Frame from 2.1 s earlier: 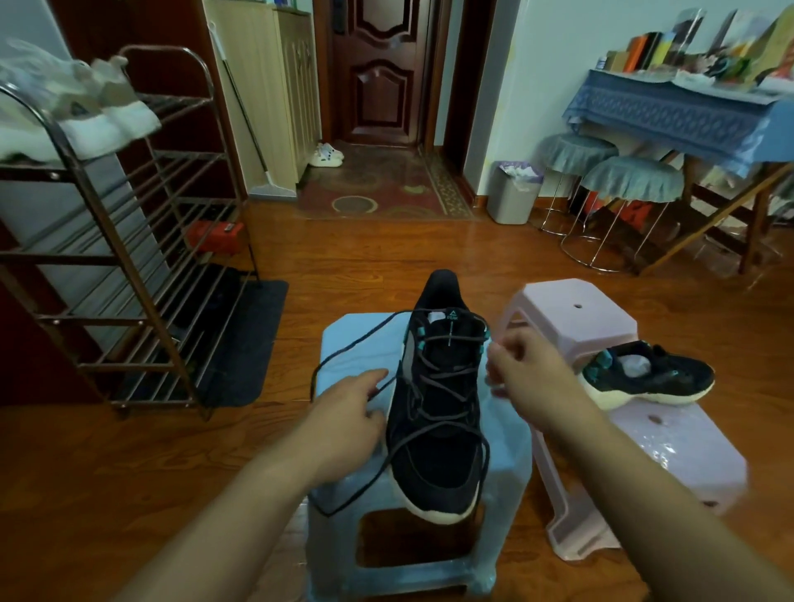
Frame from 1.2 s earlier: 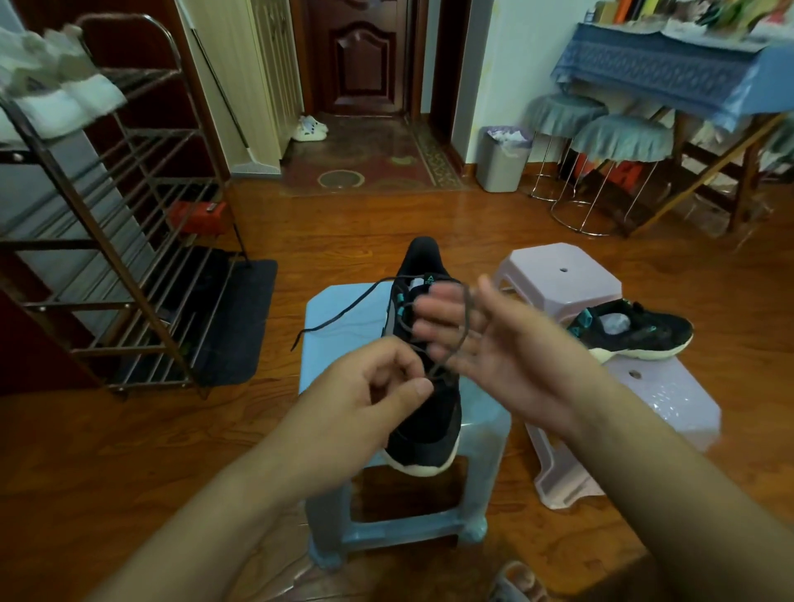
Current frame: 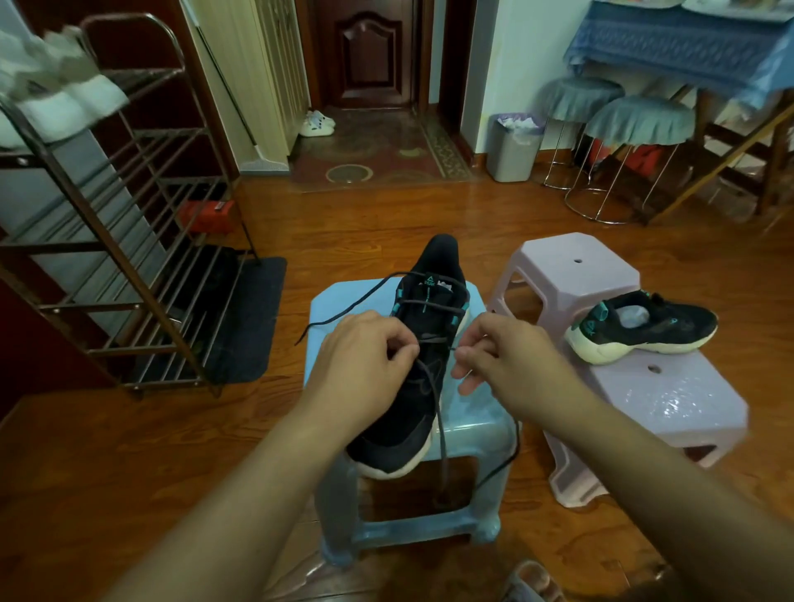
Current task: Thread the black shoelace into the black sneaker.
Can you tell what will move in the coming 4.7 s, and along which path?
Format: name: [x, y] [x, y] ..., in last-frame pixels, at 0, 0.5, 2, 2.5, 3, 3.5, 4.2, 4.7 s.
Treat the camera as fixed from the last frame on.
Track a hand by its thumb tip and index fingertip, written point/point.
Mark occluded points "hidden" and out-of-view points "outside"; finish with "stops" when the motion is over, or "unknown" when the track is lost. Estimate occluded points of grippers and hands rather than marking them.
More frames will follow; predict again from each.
black sneaker: [419, 360] [423, 361] [409, 362] [399, 364] [406, 366] stops
black shoelace: [432, 348] [438, 343] [421, 347] [394, 340] [401, 345] stops
left hand: [413, 342]/[419, 345] [424, 343]/[445, 335] [402, 349]/[395, 341] [198, 299]/[202, 299] [221, 328]/[223, 336] [370, 324]/[382, 327] [384, 343]/[380, 355] [387, 330]/[383, 342]
right hand: [461, 345]/[462, 354] [443, 350]/[447, 362] [453, 299]/[422, 327] [452, 287]/[424, 329] [445, 297]/[431, 340] [432, 314]/[427, 307] [423, 326]/[418, 309] [428, 323]/[429, 327]

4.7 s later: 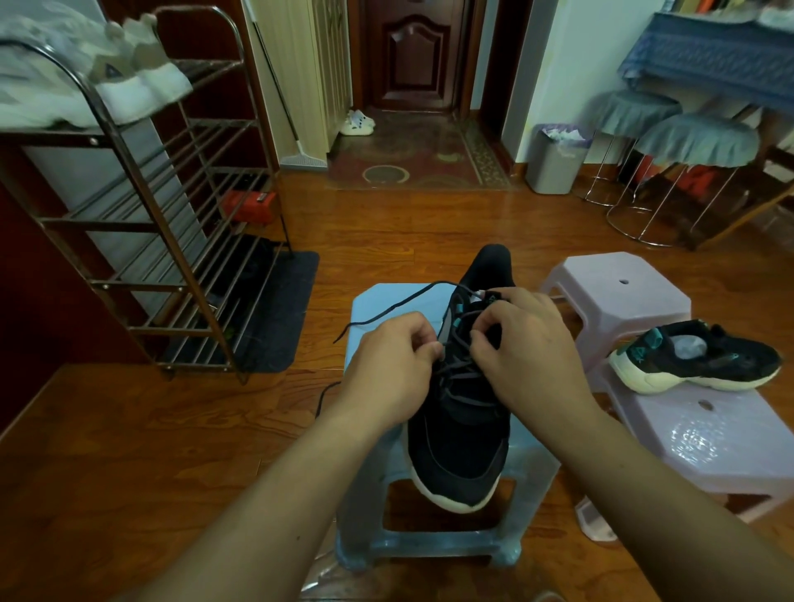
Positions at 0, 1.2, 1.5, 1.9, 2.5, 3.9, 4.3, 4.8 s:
black shoelace: [457, 354] [455, 351] [462, 349] [479, 340] [476, 354] stops
left hand: [439, 338]/[434, 350] [447, 336]/[449, 342] [455, 349]/[473, 316] [475, 324]/[484, 323] [456, 337]/[462, 344] [463, 343]/[469, 342] [472, 340]/[474, 339] [474, 345]/[472, 343]
right hand: [482, 335]/[482, 339] [463, 332]/[459, 331] [474, 327]/[469, 333] [486, 322]/[482, 322] [493, 356]/[486, 349] [519, 349]/[499, 362] [513, 346]/[510, 359] [484, 349]/[501, 362]

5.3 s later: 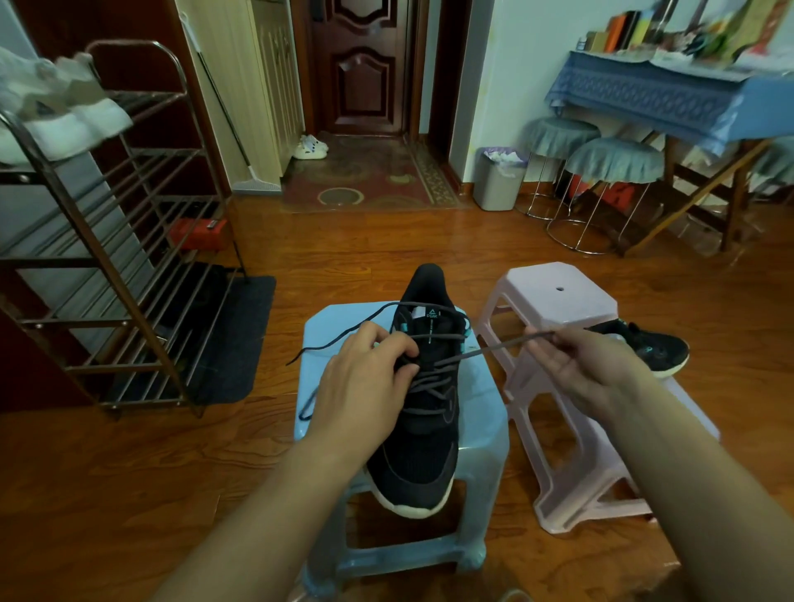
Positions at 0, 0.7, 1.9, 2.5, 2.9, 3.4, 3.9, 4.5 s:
black sneaker: [422, 395] [425, 390] [426, 390] [432, 392] [431, 392] [437, 392] [446, 394] [444, 395]
black shoelace: [434, 362] [440, 365] [438, 364] [439, 369] [437, 365] [443, 361] [453, 359] [452, 357]
left hand: [413, 360]/[413, 346] [430, 394]/[411, 346] [431, 392]/[418, 348] [423, 376]/[396, 369] [415, 341]/[394, 346] [422, 345]/[418, 334] [439, 368]/[450, 344] [439, 373]/[452, 346]
right hand: [554, 329]/[545, 323] [519, 343]/[534, 367] [470, 352]/[476, 342] [466, 346]/[481, 366] [456, 324]/[463, 333] [505, 330]/[497, 345] [462, 348]/[459, 365] [459, 338]/[463, 338]

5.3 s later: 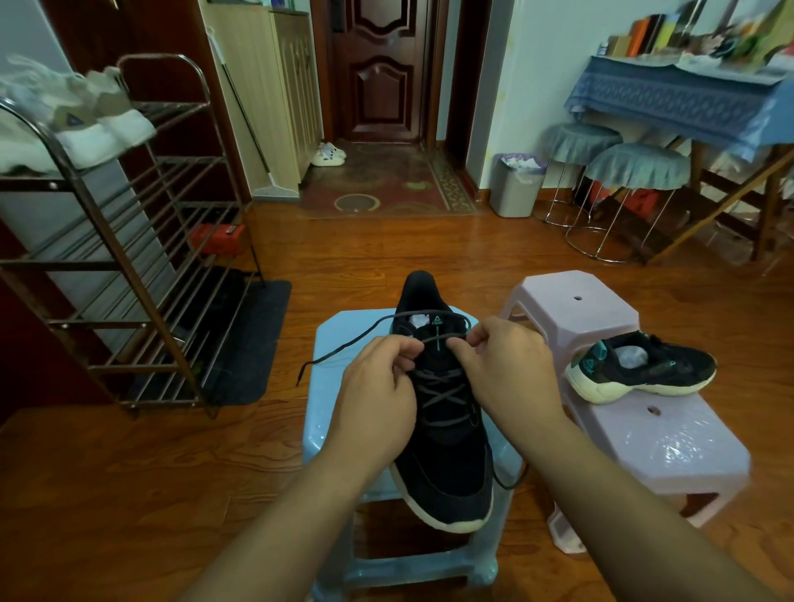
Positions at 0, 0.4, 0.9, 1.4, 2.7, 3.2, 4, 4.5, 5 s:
black sneaker: [438, 403] [441, 404] [435, 404] [428, 404] [431, 406] [433, 406] [431, 407] [432, 407] [419, 403]
black shoelace: [438, 370] [442, 370] [437, 366] [418, 354] [418, 374] [422, 369] [424, 366] [423, 358] [422, 344]
left hand: [391, 371]/[423, 343] [407, 363]/[426, 343] [397, 311]/[422, 330] [41, 341]/[81, 321] [394, 343]/[396, 366] [406, 347]/[404, 370] [404, 345]/[401, 365] [400, 329]/[396, 351] [406, 314]/[402, 325]
right hand: [451, 332]/[470, 343] [460, 307]/[466, 319] [471, 283]/[438, 281] [467, 283]/[437, 294] [446, 357]/[420, 353] [442, 341]/[418, 330] [442, 340]/[417, 330] [437, 340]/[413, 331] [437, 333]/[411, 318]

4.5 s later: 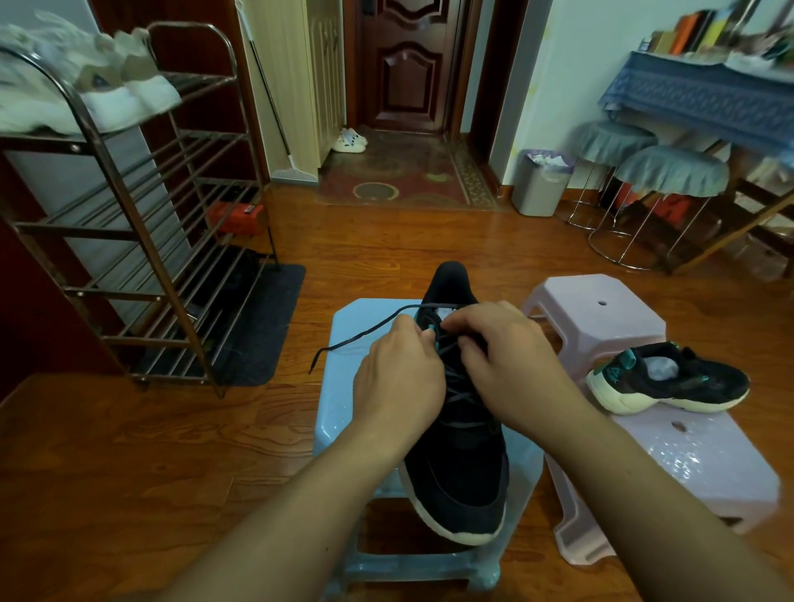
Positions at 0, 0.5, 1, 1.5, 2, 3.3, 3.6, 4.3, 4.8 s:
black sneaker: [457, 406] [442, 398] [434, 398] [425, 404] [443, 407] [452, 402] stops
black shoelace: [450, 354] [449, 338] [438, 340] [428, 342] [447, 357] [444, 355] [446, 353] stops
left hand: [427, 320]/[421, 344] [434, 305]/[428, 317] unknown
right hand: [466, 335]/[441, 323] [467, 327]/[440, 310] [472, 326]/[452, 309] [468, 329]/[444, 314] [472, 306]/[461, 315] [447, 309]/[438, 311] [464, 312]/[455, 326] [474, 379]/[455, 368] [476, 366]/[474, 373]

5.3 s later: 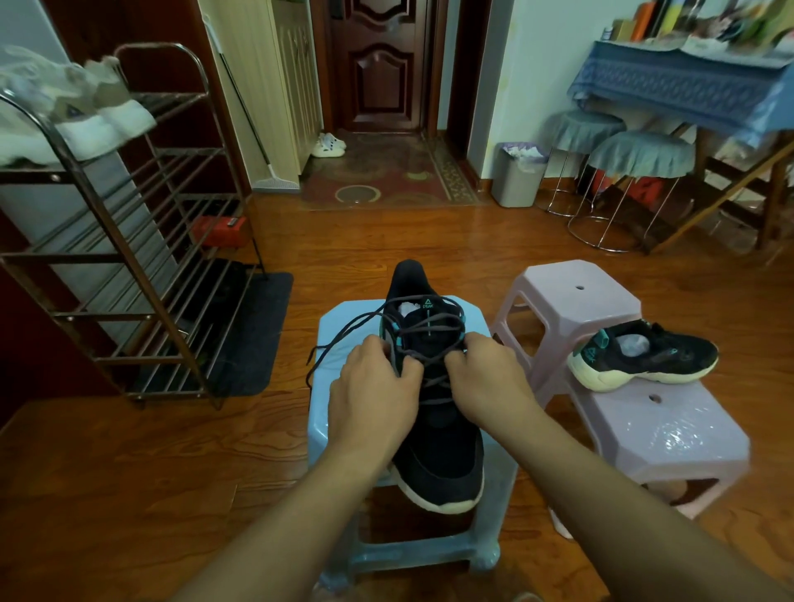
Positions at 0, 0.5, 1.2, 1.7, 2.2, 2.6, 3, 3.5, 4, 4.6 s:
black shoelace: [426, 341] [426, 341] [427, 342] [422, 324] [421, 355] [427, 328] [432, 314] [429, 335] [432, 323] [437, 339]
left hand: [412, 349]/[397, 354] [409, 330]/[415, 313] [376, 293]/[389, 302] [400, 281]/[422, 289] [443, 302]/[462, 286] [426, 266]/[442, 297] [432, 262]/[444, 301] [411, 301]/[419, 301] [365, 269]/[403, 300] [387, 297]/[420, 305]
right hand: [455, 350]/[454, 363] [450, 337]/[446, 319] [481, 302]/[465, 303] [423, 283]/[430, 247] [396, 266]/[387, 290] [429, 269]/[438, 286] [469, 225]/[449, 239] [432, 261]/[436, 325] [530, 241]/[519, 249] [509, 315]/[498, 309]

